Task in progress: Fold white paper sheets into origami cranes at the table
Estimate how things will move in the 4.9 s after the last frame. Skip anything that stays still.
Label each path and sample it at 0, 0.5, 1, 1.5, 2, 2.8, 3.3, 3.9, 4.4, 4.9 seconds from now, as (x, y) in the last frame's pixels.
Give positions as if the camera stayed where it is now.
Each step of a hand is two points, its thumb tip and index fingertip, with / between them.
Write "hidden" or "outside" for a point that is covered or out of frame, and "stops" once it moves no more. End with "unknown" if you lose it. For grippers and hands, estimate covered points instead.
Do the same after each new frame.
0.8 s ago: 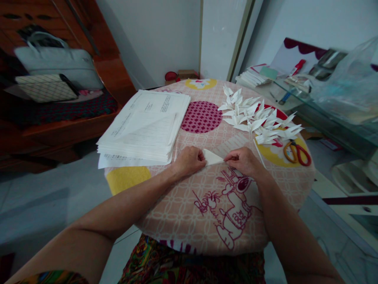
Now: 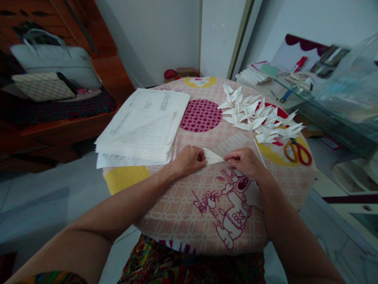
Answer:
right hand: (231, 161)/(223, 161) (227, 162)/(224, 163) (225, 160)/(224, 162) (222, 159)/(223, 161) (218, 160)/(223, 161) (220, 160)/(224, 160) (225, 153)/(223, 152) (211, 162)/(212, 157) stops

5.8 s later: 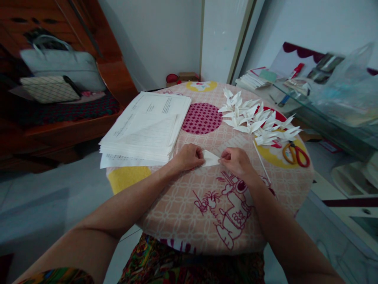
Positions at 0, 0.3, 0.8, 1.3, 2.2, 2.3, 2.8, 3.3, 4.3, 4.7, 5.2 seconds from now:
small folded white paper: (210, 159) (212, 160) (210, 146) (208, 146) (209, 159) (209, 159) (210, 159) (210, 159) stops
right hand: (220, 160)/(221, 160) (220, 162)/(224, 163) (218, 152)/(222, 155) (216, 152)/(215, 152) (216, 158)/(214, 156) (217, 159)/(215, 158) (221, 161)/(216, 161) (220, 162)/(212, 161) (212, 171)/(206, 174) (212, 173)/(206, 176) (209, 175)/(207, 177)

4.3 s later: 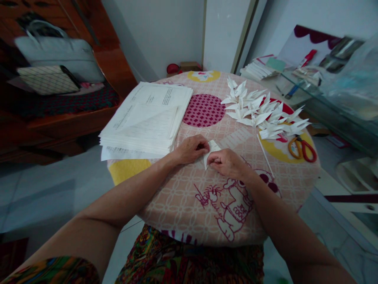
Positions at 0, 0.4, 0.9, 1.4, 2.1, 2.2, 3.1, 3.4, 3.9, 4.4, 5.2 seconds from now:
left hand: (206, 150)/(208, 152) (205, 152)/(207, 152) (206, 153)/(207, 152) (205, 152)/(207, 152) (208, 163)/(211, 150) (208, 164)/(211, 150) (206, 168)/(209, 171) (207, 167)/(209, 170) (206, 167)/(207, 170) (204, 167)/(212, 162) (205, 168)/(213, 165)
right hand: (214, 165)/(208, 168) (214, 167)/(208, 170) (211, 169)/(209, 170) (211, 170)/(208, 174) (227, 159)/(219, 157) (228, 156)/(220, 149) (216, 150)/(219, 153) (216, 150)/(219, 153) (215, 149)/(217, 152) stops

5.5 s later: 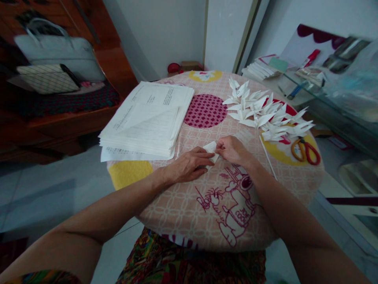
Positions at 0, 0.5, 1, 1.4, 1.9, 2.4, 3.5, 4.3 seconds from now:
left hand: (207, 170)/(215, 167) (206, 169)/(214, 167) (205, 169)/(213, 167) (202, 166)/(215, 168) (202, 169)/(212, 176) (200, 172)/(206, 178) (202, 155)/(207, 154) (207, 144)/(203, 142)
right hand: (216, 151)/(217, 153) (218, 151)/(218, 153) (224, 149)/(222, 150) (218, 157)/(217, 159) (218, 157)/(216, 159) (212, 164)/(217, 159) (224, 146)/(220, 147) (218, 148)/(217, 136)

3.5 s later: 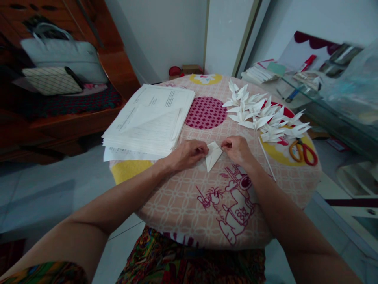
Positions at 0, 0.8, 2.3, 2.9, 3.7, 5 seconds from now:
small folded white paper: (213, 155) (213, 146) (214, 153) stops
left hand: (203, 155)/(207, 154) (207, 144)/(203, 143) (207, 152)/(206, 154) stops
right hand: (224, 147)/(220, 148) (218, 148)/(217, 137) (224, 156)/(218, 157) (222, 158)/(218, 157) (218, 158)/(218, 156) (230, 162)/(225, 159)

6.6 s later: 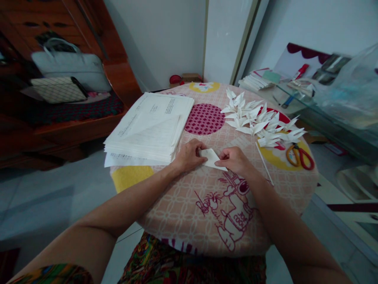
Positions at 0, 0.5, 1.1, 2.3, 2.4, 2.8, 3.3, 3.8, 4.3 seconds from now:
left hand: (204, 159)/(205, 151) (209, 151)/(204, 148) (212, 154)/(210, 150) (209, 153)/(212, 153) (210, 155)/(215, 154) (211, 160)/(219, 155) (206, 143)/(207, 147) (213, 153)/(209, 158) (214, 152)/(209, 156)
right hand: (216, 163)/(221, 163) (210, 157)/(210, 153) (210, 155)/(210, 156) (213, 153)/(214, 158) (213, 153)/(214, 157) (217, 152)/(217, 157) (217, 147)/(215, 153) (213, 148)/(216, 156) (214, 148)/(215, 157)

